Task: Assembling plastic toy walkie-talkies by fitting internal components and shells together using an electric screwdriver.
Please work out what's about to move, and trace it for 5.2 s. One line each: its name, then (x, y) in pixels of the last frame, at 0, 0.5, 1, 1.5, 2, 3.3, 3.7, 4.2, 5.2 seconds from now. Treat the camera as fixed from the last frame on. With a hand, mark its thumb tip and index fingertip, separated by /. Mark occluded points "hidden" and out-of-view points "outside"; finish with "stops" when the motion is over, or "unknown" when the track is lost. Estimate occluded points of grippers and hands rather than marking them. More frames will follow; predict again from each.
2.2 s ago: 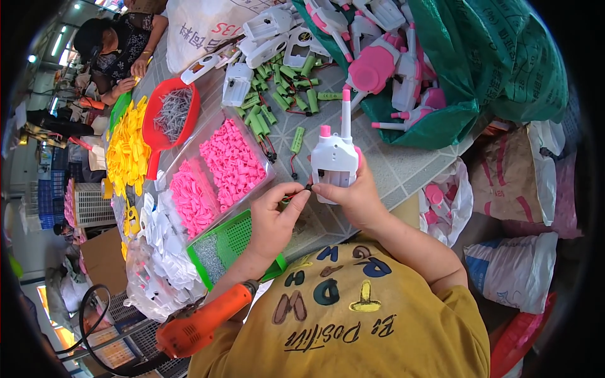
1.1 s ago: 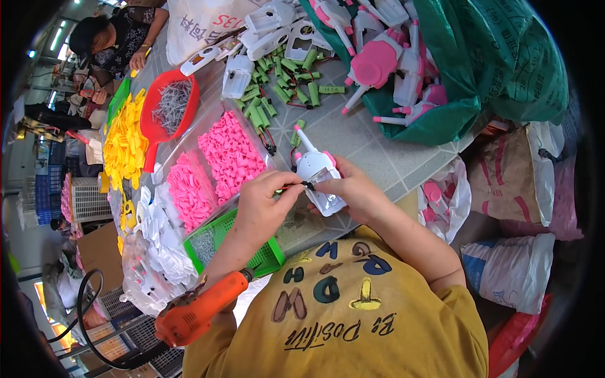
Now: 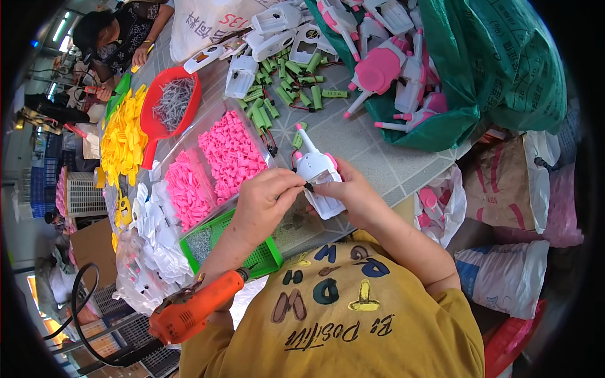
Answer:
white and pink toy walkie-talkie: (320, 180) (320, 180) (320, 177) (319, 171) (324, 167) (326, 166) (329, 169) (325, 175) (318, 185)
left hand: (297, 190)/(300, 181) (296, 196)/(304, 187) (301, 191)/(301, 182) (297, 191)/(297, 183) (298, 207)/(306, 192) (298, 202)/(305, 187) (301, 200)/(304, 187) (300, 188)/(297, 181) (299, 195)/(296, 188)
right hand: (314, 187)/(311, 163) (315, 189)/(314, 165) (314, 186)/(314, 159) (313, 182)/(315, 151) (318, 175)/(322, 149) (319, 176)/(325, 150) (322, 171)/(324, 153) (319, 184)/(319, 160) (313, 193)/(310, 179)

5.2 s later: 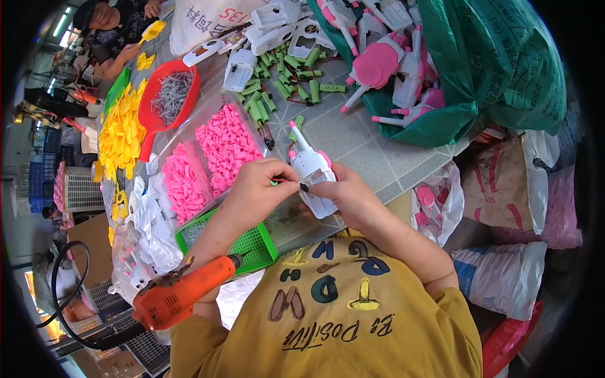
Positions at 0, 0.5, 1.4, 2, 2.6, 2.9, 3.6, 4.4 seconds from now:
white and pink toy walkie-talkie: (314, 179) (312, 177) (335, 144) (327, 148) (325, 146) (322, 147) (326, 136) (314, 157)
green battery with wire connector: (275, 181) (277, 184) (296, 171) (311, 161) (318, 170) (321, 171) (332, 156) hidden
left hand: (294, 188)/(292, 181) (296, 187)/(294, 181) (314, 195)/(317, 180) (314, 175)/(304, 148) (319, 168)/(316, 152) (317, 168)/(315, 152) (311, 167)/(285, 141) (286, 152)/(279, 134)
right hand: (309, 186)/(306, 172) (308, 187)/(304, 168) (319, 168)/(323, 127) (321, 174)/(326, 129) (341, 152)/(324, 127) (337, 156)/(321, 128) (330, 151)/(327, 116) (321, 180)/(321, 127)

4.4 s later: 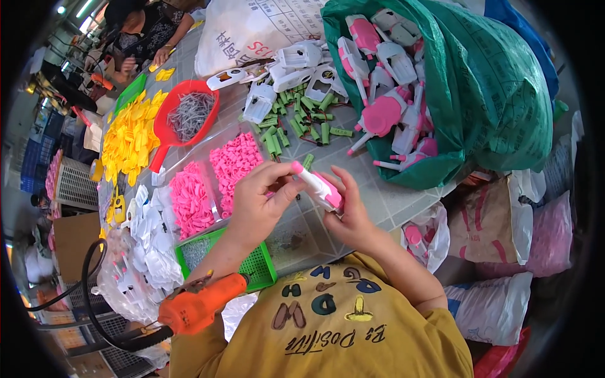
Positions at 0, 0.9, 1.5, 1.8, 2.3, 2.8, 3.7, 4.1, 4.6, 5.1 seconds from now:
white and pink toy walkie-talkie: (323, 192) (322, 199) (316, 181) (323, 176) (312, 183) (328, 173) (326, 175) (327, 170) (309, 202) (307, 199)
green battery with wire connector: hidden (329, 214) (325, 195) (332, 190) (316, 200) hidden hidden hidden hidden hidden
white plastic battery cover: hidden hidden hidden hidden (258, 207) (312, 194) (318, 188) (320, 189) (297, 208) (294, 210)
left hand: (302, 185)/(297, 169) (244, 193)/(238, 176) (157, 226)/(150, 210) (168, 222)/(153, 206) (251, 189)/(244, 186) (307, 218)/(301, 184) (320, 212)/(302, 185) (318, 216)/(317, 180) (295, 219)/(298, 191) (286, 227)/(289, 201)
right hand: (325, 213)/(330, 166) (323, 223)/(314, 173) (322, 202)/(305, 163) (331, 195)/(316, 156) (314, 203)/(308, 158) (324, 194)/(326, 154) (337, 180)/(330, 155) (329, 169)/(324, 153) (319, 221)/(320, 177) (334, 239)/(356, 196)

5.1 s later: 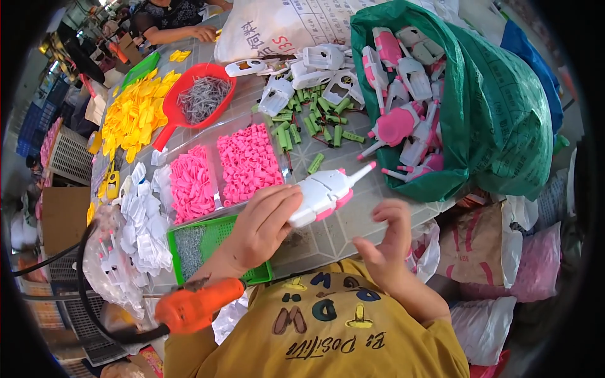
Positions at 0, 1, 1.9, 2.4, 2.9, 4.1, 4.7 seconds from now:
white and pink toy walkie-talkie: (320, 196) (344, 198) (300, 224) (297, 225) (296, 224) (301, 221) (318, 217)
white plastic battery cover: (305, 205) (328, 207) (287, 227) (283, 228) (283, 227) hidden hidden
orange electric screwdriver: (197, 305) (197, 305) (176, 288) (167, 242) (167, 238) (219, 223) (217, 299)
left hand: (293, 222)/(302, 195) (325, 225)/(321, 201) (209, 279)/(202, 251) (210, 230)/(196, 221) (206, 226)/(196, 220) (267, 233)/(259, 224) (155, 283)/(242, 282)
right hand: (341, 238)/(367, 199) (346, 220)/(342, 172) (297, 244)/(281, 210) (289, 241)/(278, 211) (295, 237)/(280, 209) (292, 241)/(279, 210) (317, 234)/(306, 203)

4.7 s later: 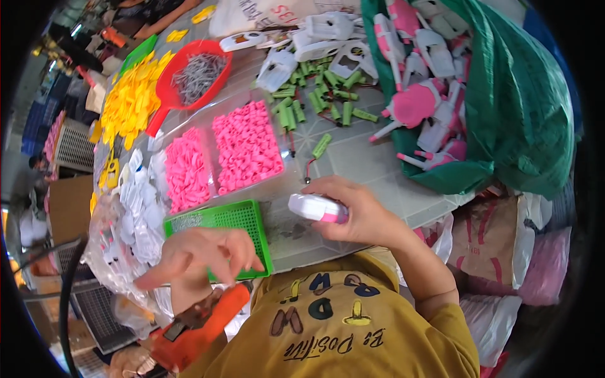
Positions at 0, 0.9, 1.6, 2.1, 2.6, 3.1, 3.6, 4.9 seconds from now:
white and pink toy walkie-talkie: (320, 208) (408, 236) hidden hidden hidden hidden hidden hidden
white and pink toy walkie-talkie: (414, 104) (414, 104) (416, 98) (378, 168) (361, 196) (363, 194) (358, 196) (354, 193)
left hand: (137, 290)/(229, 289) (289, 277)/(308, 252) (306, 248)/(312, 230) (277, 152)/(277, 136) (305, 176)/(306, 175) (327, 204)/(335, 193) (331, 199)/(333, 193) (335, 204)/(333, 196)
right hand: (318, 227)/(306, 192) (402, 243)/(416, 228) (407, 122)/(392, 98) (395, 171)/(383, 134) (369, 209)/(361, 171) (358, 197)/(367, 169) (351, 198)/(359, 174) (347, 197)/(356, 178)

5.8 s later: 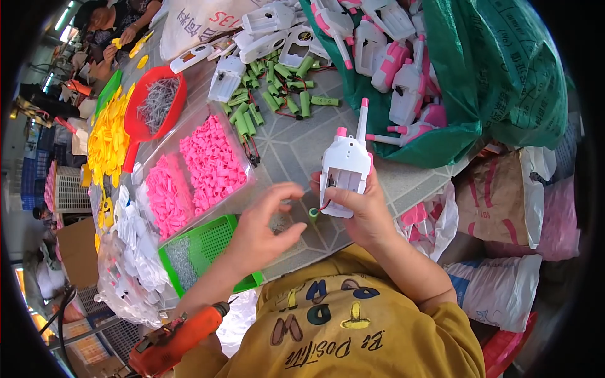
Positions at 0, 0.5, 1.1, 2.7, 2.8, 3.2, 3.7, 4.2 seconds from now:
white and pink toy walkie-talkie: (345, 173) (345, 172) (331, 177) (333, 174) (333, 175) (331, 184) (319, 200) (309, 201)
green battery with wire connector: (314, 214) (301, 199) (320, 194) (338, 194) (337, 196) (338, 205) hidden hidden
left hand: (302, 225)/(297, 194) (301, 208)/(296, 187) (329, 203)/(319, 185) (317, 208)/(298, 177) (316, 207)/(299, 178) (315, 212)/(302, 181) (295, 195)/(287, 183) (287, 202)/(279, 169)
right hand: (328, 192)/(337, 151) (326, 195)/(347, 148) (341, 212)/(329, 152) (330, 187)/(331, 148) (330, 188)/(331, 149) (327, 202)/(325, 160) (320, 218)/(321, 176) (318, 221)/(313, 177)

